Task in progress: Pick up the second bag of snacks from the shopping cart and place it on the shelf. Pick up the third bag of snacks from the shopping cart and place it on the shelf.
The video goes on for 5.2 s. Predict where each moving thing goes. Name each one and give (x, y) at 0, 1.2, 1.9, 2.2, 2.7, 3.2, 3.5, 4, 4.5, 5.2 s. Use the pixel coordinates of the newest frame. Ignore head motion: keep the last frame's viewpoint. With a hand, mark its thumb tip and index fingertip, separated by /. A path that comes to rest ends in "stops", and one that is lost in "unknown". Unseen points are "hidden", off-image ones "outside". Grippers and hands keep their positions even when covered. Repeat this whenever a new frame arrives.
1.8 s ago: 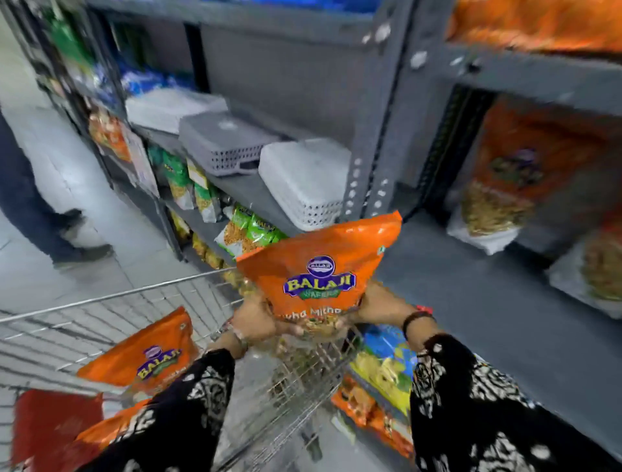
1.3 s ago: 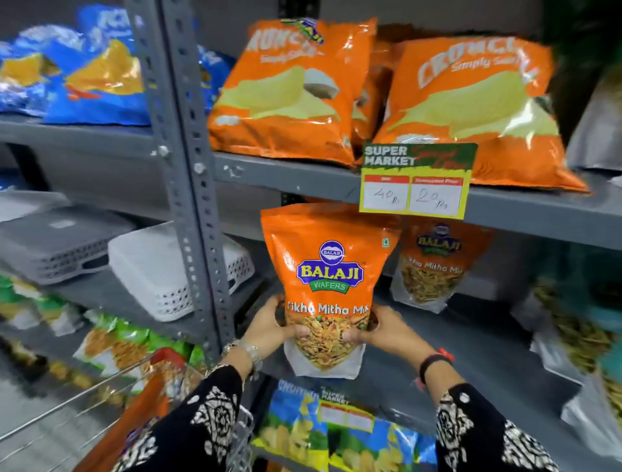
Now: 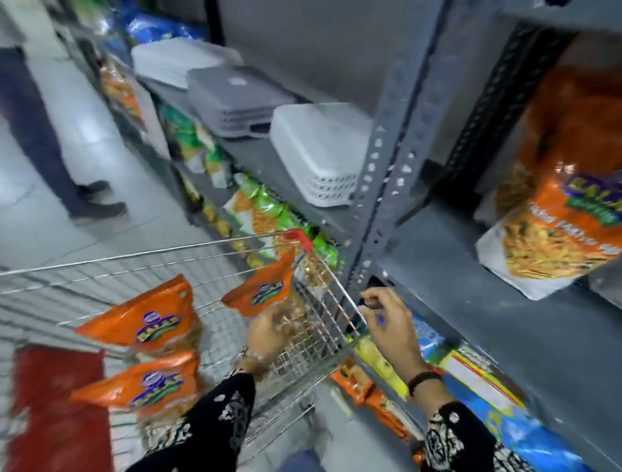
orange Balaji snack bag: (268, 291) (279, 270) outside outside outside outside stops
orange Balaji snack bag: (151, 388) (151, 388) (151, 388) (151, 388) (151, 388) (151, 388) (151, 388) (160, 385) (172, 373) (403, 274)
left hand: (295, 328)/(291, 311) (270, 296)/(255, 271) outside/(568, 285) outside outside (430, 326)/(412, 265) (213, 349)/(166, 308) (158, 412)/(115, 403) (171, 406)/(151, 390) (384, 329)/(366, 276)
right hand: (358, 313)/(355, 300) (285, 295)/(296, 279) outside outside outside (497, 346)/(506, 321) (279, 345)/(282, 311) (186, 413)/(205, 375) (189, 399)/(195, 378) (414, 343)/(427, 296)

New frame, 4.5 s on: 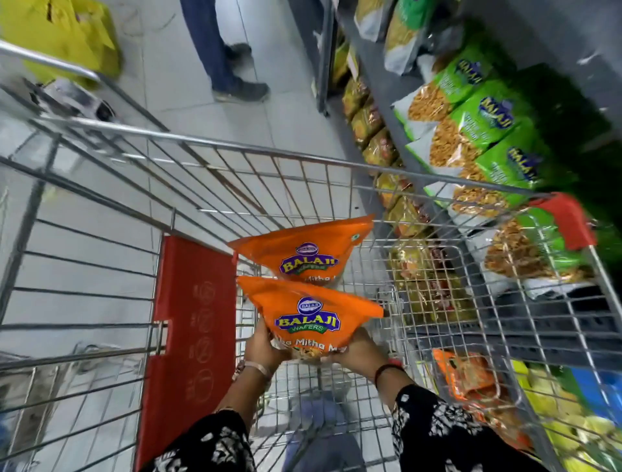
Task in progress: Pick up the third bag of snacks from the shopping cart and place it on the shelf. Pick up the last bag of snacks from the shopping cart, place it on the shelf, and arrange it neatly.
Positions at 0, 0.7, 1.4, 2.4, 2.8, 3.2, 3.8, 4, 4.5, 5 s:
orange Balaji snack bag: (307, 256) (307, 256) (307, 256) (307, 256) (307, 256) (305, 251) outside hidden hidden hidden
left hand: (299, 355)/(278, 320) outside unknown

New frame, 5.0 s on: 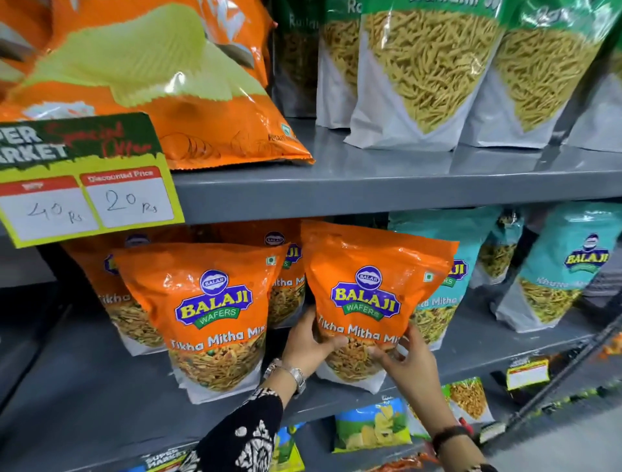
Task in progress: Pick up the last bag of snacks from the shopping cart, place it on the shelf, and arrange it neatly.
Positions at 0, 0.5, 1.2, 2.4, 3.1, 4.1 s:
orange Balaji snack bag: (115, 287) (115, 287) (117, 274) (64, 278) (111, 270) (111, 270)
orange Balaji snack bag: (212, 316) (212, 316) (212, 316) (212, 316) (218, 314) (58, 337)
left hand: (349, 336)/(328, 301) (178, 372)/(170, 359) (137, 309)/(121, 285) (95, 323)/(68, 298) (206, 369)/(180, 327) (44, 403)/(17, 369)
right hand: (364, 348)/(386, 318) (239, 407)/(245, 393) (150, 304)/(194, 290) (115, 337)/(155, 300) (225, 375)/(241, 328) (98, 409)/(134, 347)

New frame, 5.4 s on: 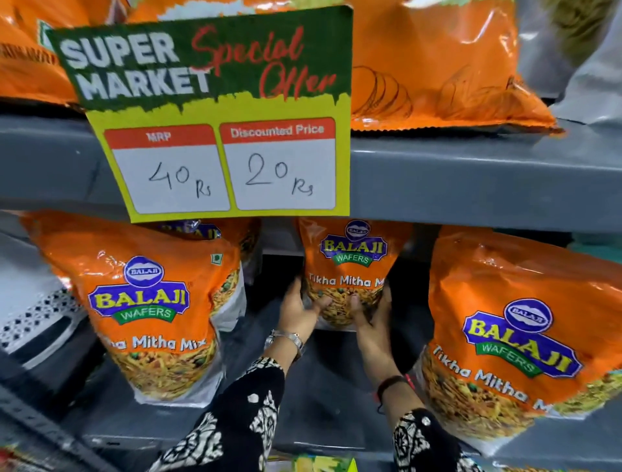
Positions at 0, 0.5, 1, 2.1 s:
orange Balaji snack bag: (510, 346) (510, 346) (495, 338) (361, 312)
left hand: (332, 298)/(311, 275) (330, 306)/(295, 279) (457, 392)/(417, 326) (343, 391)/(317, 335)
right hand: (350, 294)/(381, 274) (356, 314)/(389, 292) (518, 428)/(564, 399) (360, 398)/(390, 347)

